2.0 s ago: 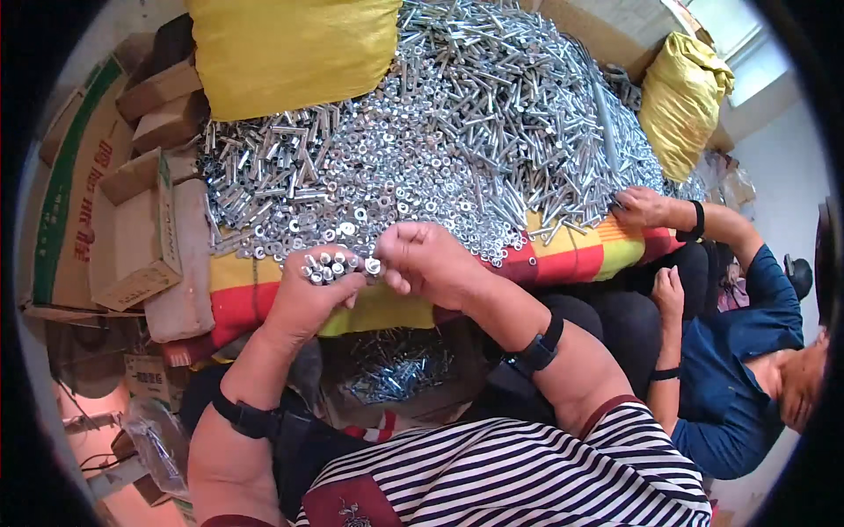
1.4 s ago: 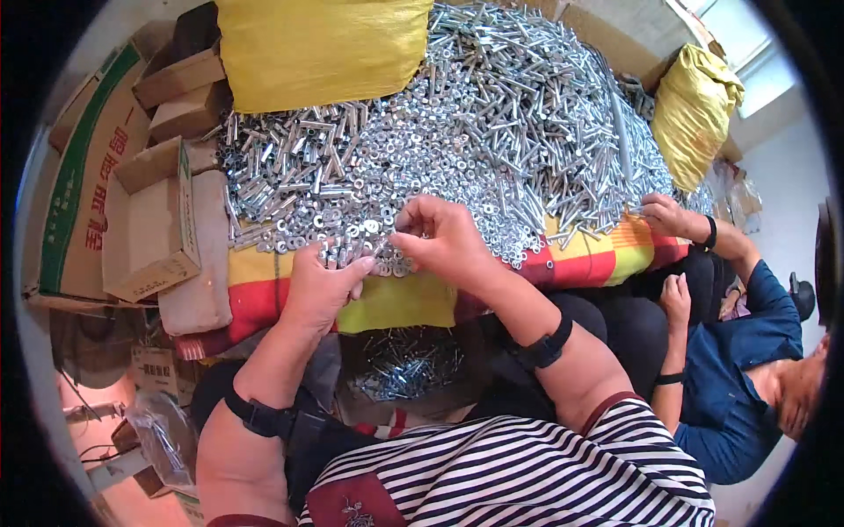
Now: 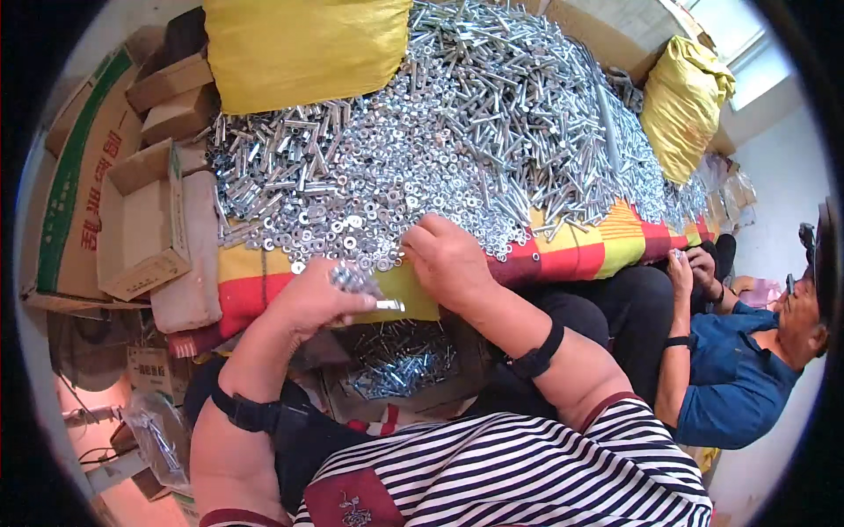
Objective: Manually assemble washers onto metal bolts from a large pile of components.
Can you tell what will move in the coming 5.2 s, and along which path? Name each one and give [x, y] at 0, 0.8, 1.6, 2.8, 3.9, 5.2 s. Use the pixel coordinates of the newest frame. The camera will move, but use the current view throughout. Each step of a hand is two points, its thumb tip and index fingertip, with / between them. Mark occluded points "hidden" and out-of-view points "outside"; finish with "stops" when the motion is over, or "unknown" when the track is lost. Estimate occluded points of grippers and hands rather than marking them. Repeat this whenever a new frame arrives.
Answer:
bunch of metal bolts: [351, 279] [332, 253] [349, 259] [322, 246] [347, 236] [314, 259]
metal sleeve bolt: hidden hidden [385, 254] [358, 256] [387, 238] hidden
left hand: [372, 301]/[375, 294] [360, 263]/[355, 261] [380, 268]/[380, 263] [357, 249]/[352, 246] [384, 246]/[379, 240] [344, 263]/[339, 259]
right hand: [415, 249]/[415, 244] [405, 255]/[408, 247] [398, 250]/[403, 254] [392, 209]/[396, 206] [379, 213]/[392, 223] [395, 273]/[395, 263]

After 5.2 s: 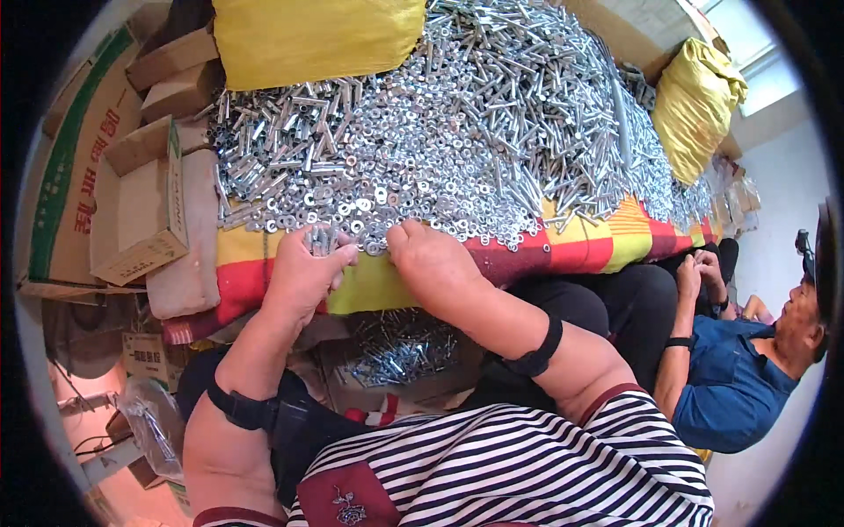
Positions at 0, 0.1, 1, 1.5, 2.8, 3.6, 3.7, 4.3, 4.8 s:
bunch of metal bolts: [320, 242] [323, 241] [336, 243] [322, 230] [343, 223] [345, 246] [351, 256] [364, 232] [356, 232]
metal sleeve bolt: hidden hidden [384, 246] [353, 231] [381, 229] [382, 267] [391, 287] hidden hidden
left hand: [351, 247]/[347, 243] [354, 249]/[350, 246] [375, 257]/[375, 247] [359, 237]/[353, 229] [374, 234]/[372, 230] [369, 260]/[365, 259] [374, 272]/[370, 272] [386, 244]/[380, 237] [386, 243]/[386, 236]
right hand: [403, 259]/[404, 249] [405, 261]/[405, 251] [391, 191]/[400, 182] [413, 199]/[408, 190] [400, 217]/[396, 213] [412, 227]/[413, 223] [415, 229]/[418, 225] [422, 234]/[431, 226] [405, 226]/[408, 228]

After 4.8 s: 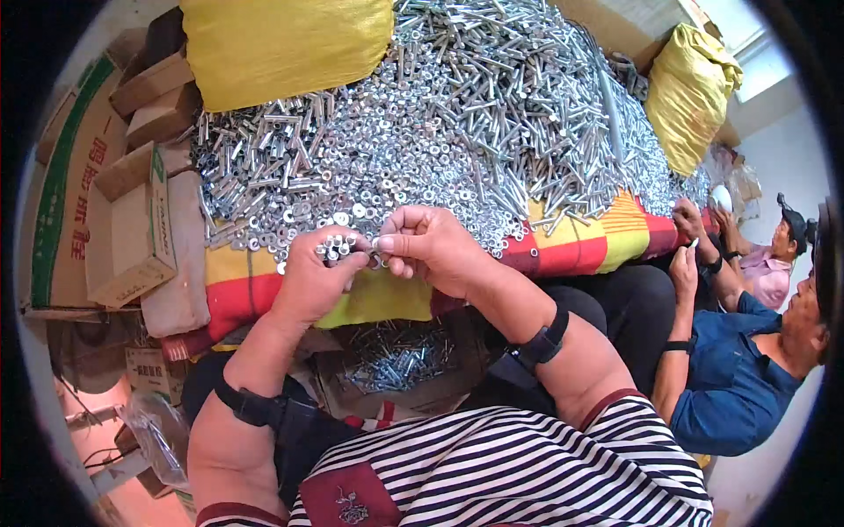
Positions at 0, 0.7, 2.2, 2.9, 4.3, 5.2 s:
bunch of metal bolts: [335, 248] [321, 238] [356, 255] [320, 255] [332, 246] [328, 231]
metal sleeve bolt: [371, 246] [359, 234] [402, 266] hidden hidden hidden
metal sleeve bolt: hidden hidden hidden hidden [361, 255] [362, 237]
left hand: [366, 256]/[366, 250] [351, 243]/[347, 235] [382, 264]/[378, 261] [342, 265]/[344, 263] [360, 255]/[356, 250] [357, 241]/[356, 239]
right hand: [381, 240]/[386, 242] [373, 215]/[382, 214] [405, 176]/[372, 176] [387, 268]/[390, 258] [388, 189]/[395, 187] [371, 229]/[376, 231]

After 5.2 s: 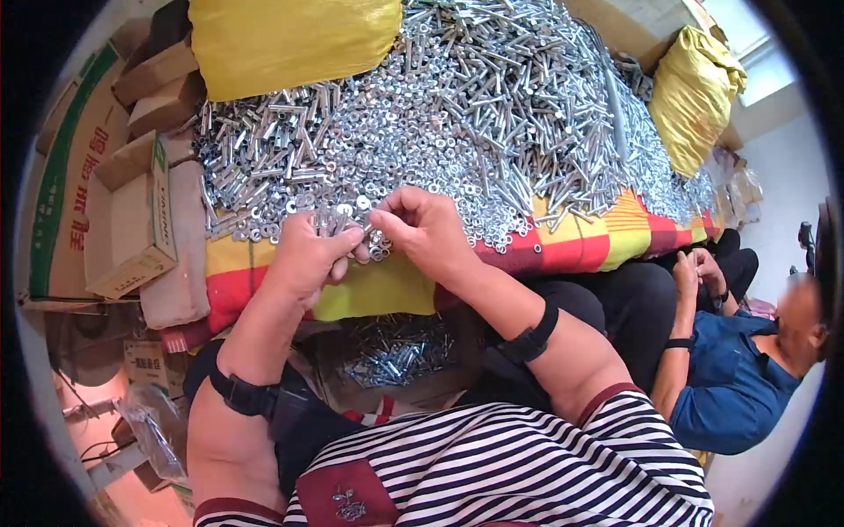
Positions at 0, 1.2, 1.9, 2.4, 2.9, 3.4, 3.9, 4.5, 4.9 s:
bunch of metal bolts: [331, 223] [327, 222] [311, 247] [333, 243] [315, 242] [310, 241] [326, 231] [348, 238] [323, 255]
metal sleeve bolt: hidden hidden hidden [365, 246] [353, 239] [342, 246] [360, 227] [390, 239] [363, 263]
left hand: [360, 233]/[360, 231] [358, 235]/[359, 238] [336, 255]/[346, 260] [360, 250]/[360, 249] [343, 250]/[347, 243] [345, 243]/[342, 240] [355, 235]/[355, 237] [379, 245]/[375, 252] [347, 254]/[344, 258]
right hand: [375, 221]/[380, 223] [364, 197]/[368, 208] [386, 256]/[385, 251] [379, 228]/[386, 233] [359, 228]/[362, 233] [373, 190]/[382, 186] [377, 221]/[372, 213] [384, 172]/[376, 190] [381, 233]/[380, 224]

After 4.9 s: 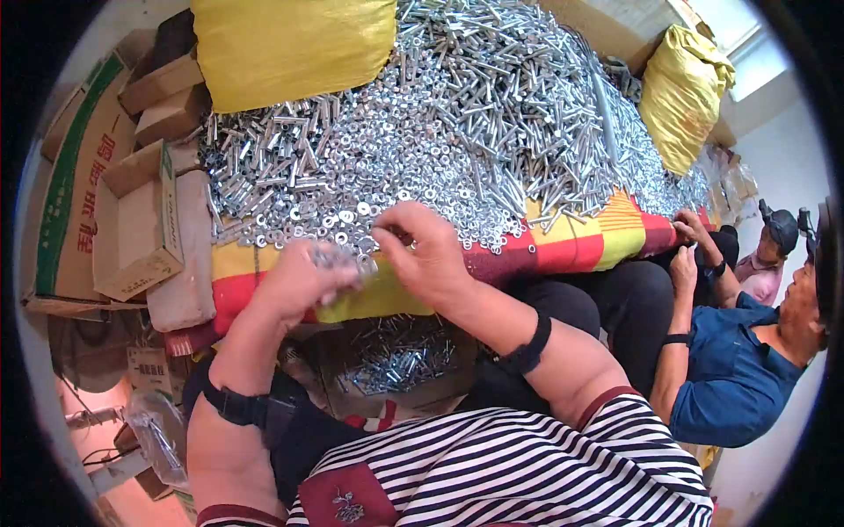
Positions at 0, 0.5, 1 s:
right hand: [381, 236]/[381, 228] [378, 253]/[383, 239] [375, 246]/[382, 239]

